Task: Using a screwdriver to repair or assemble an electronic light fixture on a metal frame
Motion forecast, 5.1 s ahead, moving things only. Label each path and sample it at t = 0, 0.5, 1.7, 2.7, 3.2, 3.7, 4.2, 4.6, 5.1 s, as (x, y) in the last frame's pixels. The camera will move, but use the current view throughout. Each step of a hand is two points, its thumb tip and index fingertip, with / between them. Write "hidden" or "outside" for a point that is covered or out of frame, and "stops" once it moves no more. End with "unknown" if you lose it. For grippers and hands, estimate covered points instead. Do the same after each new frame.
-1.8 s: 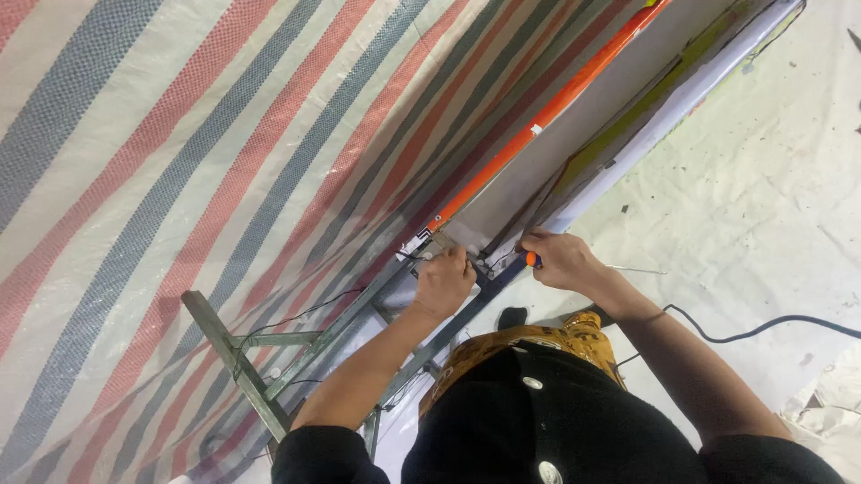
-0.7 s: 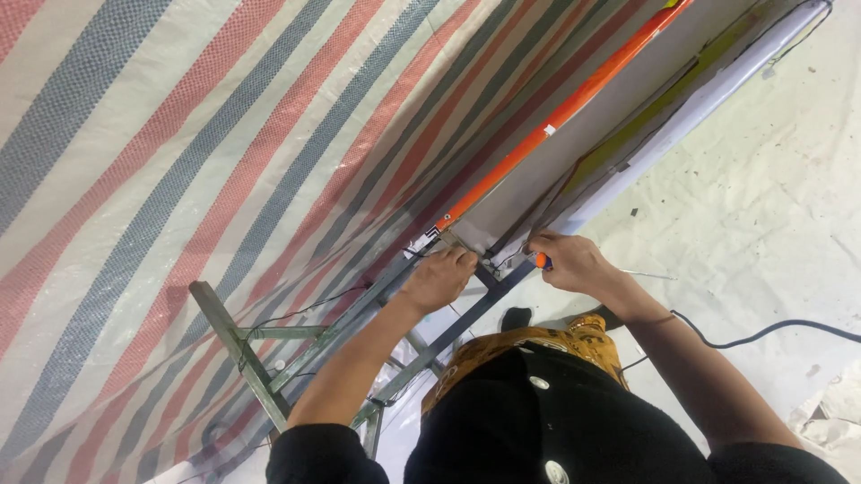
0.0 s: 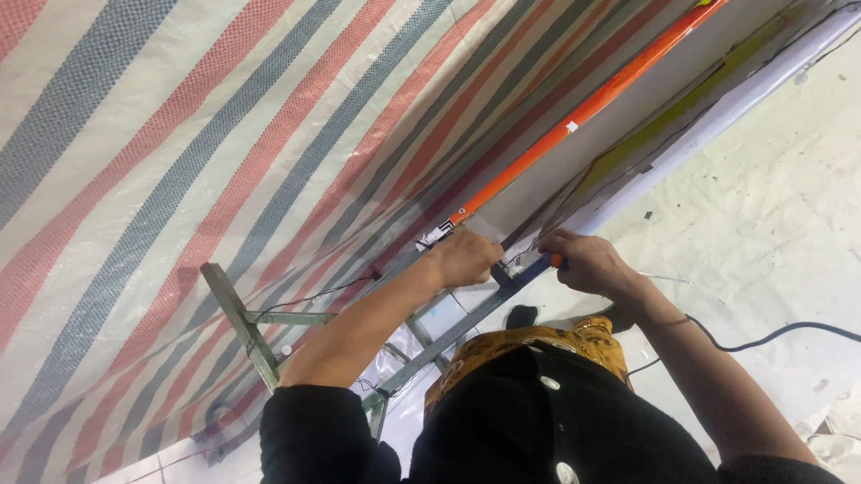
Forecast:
orange and blue screwdriver: (558, 261) (560, 262) (550, 236) (492, 246) (461, 273) (464, 282) (470, 275) (471, 267) hidden
right hand: (561, 269)/(542, 246) (561, 270)/(548, 249) (518, 252)/(520, 233) (458, 256)/(476, 257) (425, 292)/(446, 271) (454, 267)/(464, 244) (476, 286)/(458, 256) (471, 273)/(471, 248) (482, 278)/(464, 262)

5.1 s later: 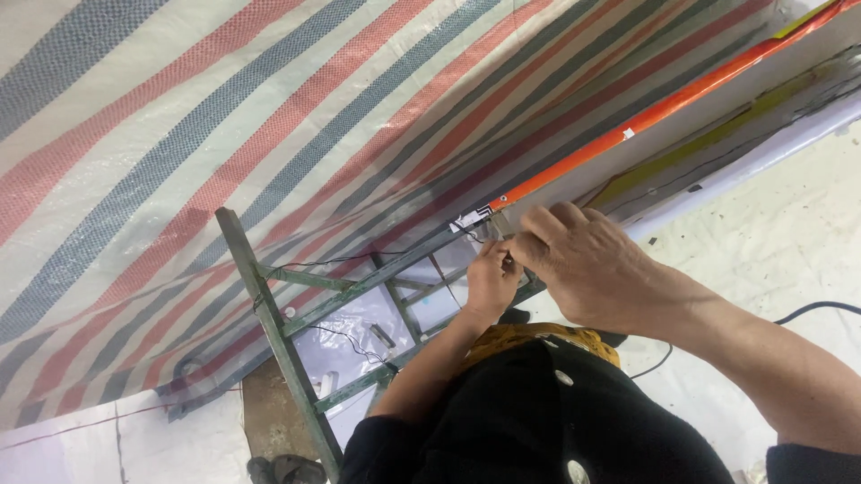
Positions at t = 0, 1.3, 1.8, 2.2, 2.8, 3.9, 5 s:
left hand: (517, 256)/(516, 246) (512, 255)/(510, 253) (507, 254)/(509, 260) (504, 255)/(499, 277) (509, 254)/(501, 261) (508, 252)/(507, 250) (502, 252)/(495, 262)
right hand: (532, 263)/(516, 245) (539, 259)/(516, 226) (521, 273)/(498, 268) (525, 250)/(507, 220) (540, 250)/(507, 237) (507, 271)/(486, 263) (521, 254)/(502, 245)

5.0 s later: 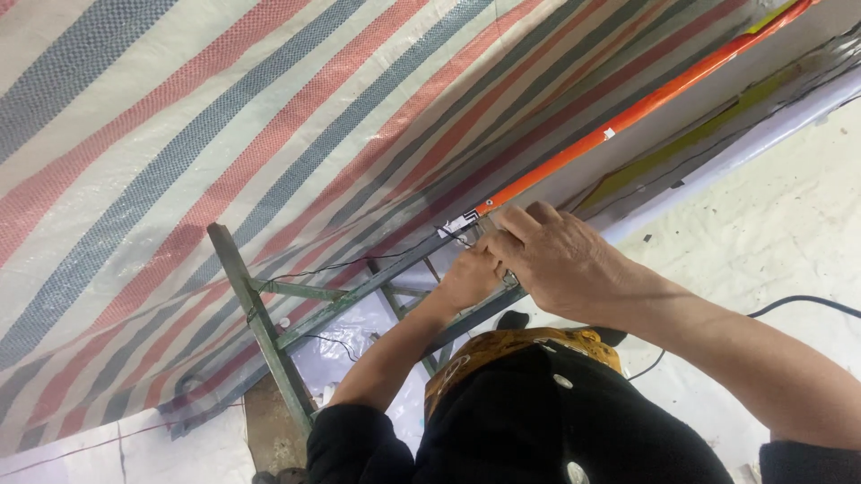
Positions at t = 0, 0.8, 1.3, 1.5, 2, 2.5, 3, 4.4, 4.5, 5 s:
orange and blue screwdriver: hidden hidden hidden hidden hidden hidden (520, 245) (517, 286) (517, 281) (521, 262)
left hand: (498, 256)/(492, 266) (511, 260)/(504, 250) (508, 251)/(505, 245) (504, 251)/(503, 253) (507, 258)/(500, 253) (507, 254)/(502, 246) (505, 248)/(501, 227) (509, 261)/(508, 260) (510, 261)/(508, 255) (512, 265)/(515, 251)
right hand: (515, 260)/(496, 252) (519, 258)/(539, 236) (524, 262)/(534, 248) (520, 270)/(524, 259) (538, 266)/(512, 259) (513, 273)/(504, 261) (507, 259)/(520, 233) (515, 288)/(521, 300) (508, 276)/(513, 275) (555, 269)/(526, 243)

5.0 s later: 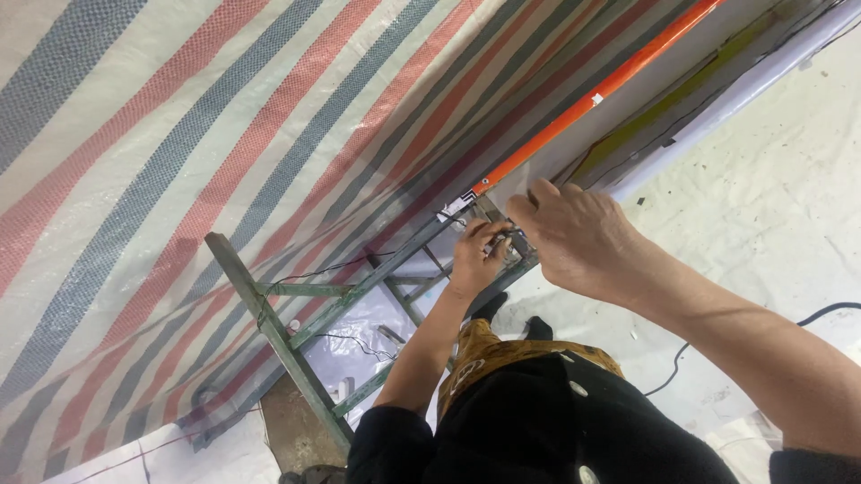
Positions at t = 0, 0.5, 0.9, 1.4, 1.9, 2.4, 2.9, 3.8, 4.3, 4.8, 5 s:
left hand: (506, 238)/(507, 224) (503, 229)/(505, 218) (507, 220)/(498, 228) (500, 229)/(489, 240) (506, 235)/(497, 237) (518, 235)/(510, 233) (503, 229)/(513, 219) (493, 235)/(494, 232) (494, 233)/(499, 227) stops
right hand: (546, 233)/(515, 211) (526, 253)/(510, 227) (506, 235)/(516, 206) (501, 223)/(504, 207) (524, 237)/(491, 231) (534, 236)/(480, 241) (534, 229)/(492, 244) (530, 220)/(493, 217) (520, 230)/(520, 203) (527, 229)/(526, 203) (520, 235)/(502, 210)

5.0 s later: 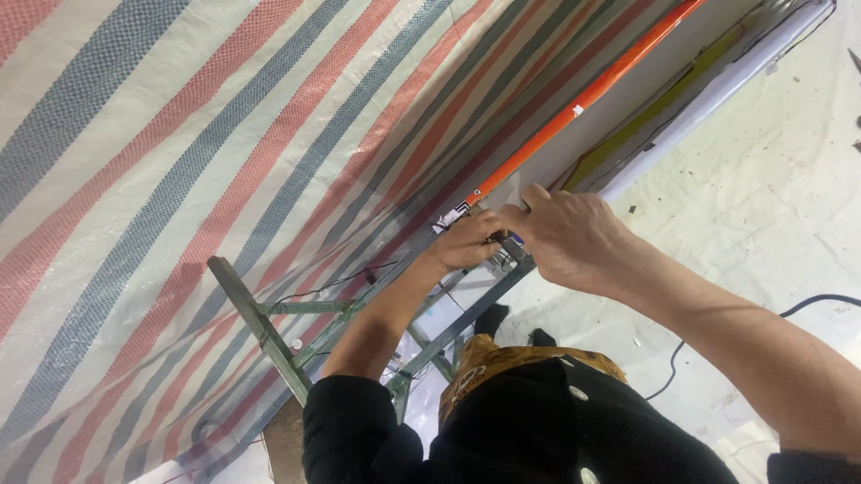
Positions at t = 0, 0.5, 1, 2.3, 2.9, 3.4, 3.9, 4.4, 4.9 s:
orange and blue screwdriver: (515, 237) (512, 238) (509, 240) (511, 233) hidden hidden (559, 224) (606, 285) (596, 282)
left hand: (501, 249)/(502, 237) (505, 247)/(505, 240) (507, 237)/(502, 236) (504, 248)/(502, 240) (504, 240)/(489, 251) (501, 241)/(495, 241) (506, 242)/(499, 239) (502, 241)/(496, 242) (502, 243)/(496, 248)
right hand: (528, 244)/(509, 221) (523, 247)/(488, 254) (493, 247)/(500, 228) (514, 240)/(500, 210) (525, 223)/(495, 239) (533, 223)/(502, 235) (569, 220)/(558, 228) (594, 255)/(552, 229) (581, 253)/(557, 226)

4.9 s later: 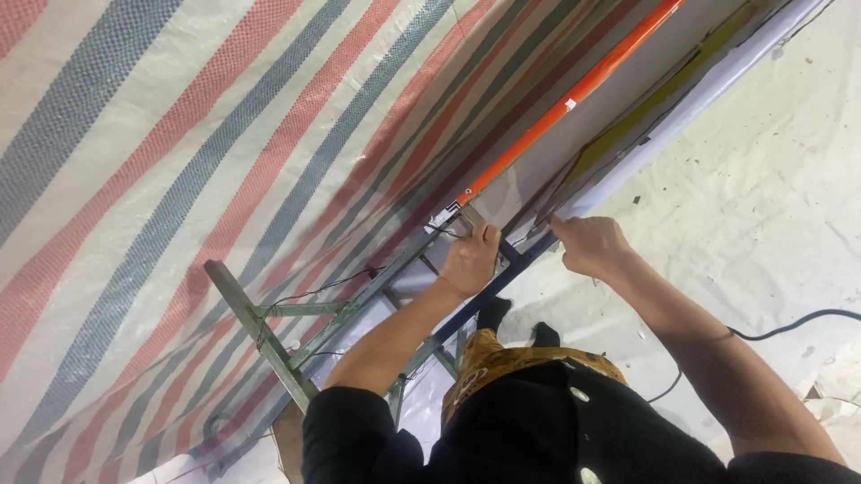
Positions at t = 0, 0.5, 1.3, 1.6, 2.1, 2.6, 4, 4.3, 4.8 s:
small metal power supply with wires: (495, 260) (494, 259) (464, 232) (468, 227) (468, 227) hidden (494, 253) (491, 253) hidden
right hand: (579, 248)/(554, 221) (577, 247)/(555, 226) (583, 250)/(562, 226) (581, 250)/(561, 224) (578, 250)/(562, 225) (578, 254)/(565, 230) (574, 261)/(567, 236) (574, 263)/(565, 237) (576, 258)/(563, 230)

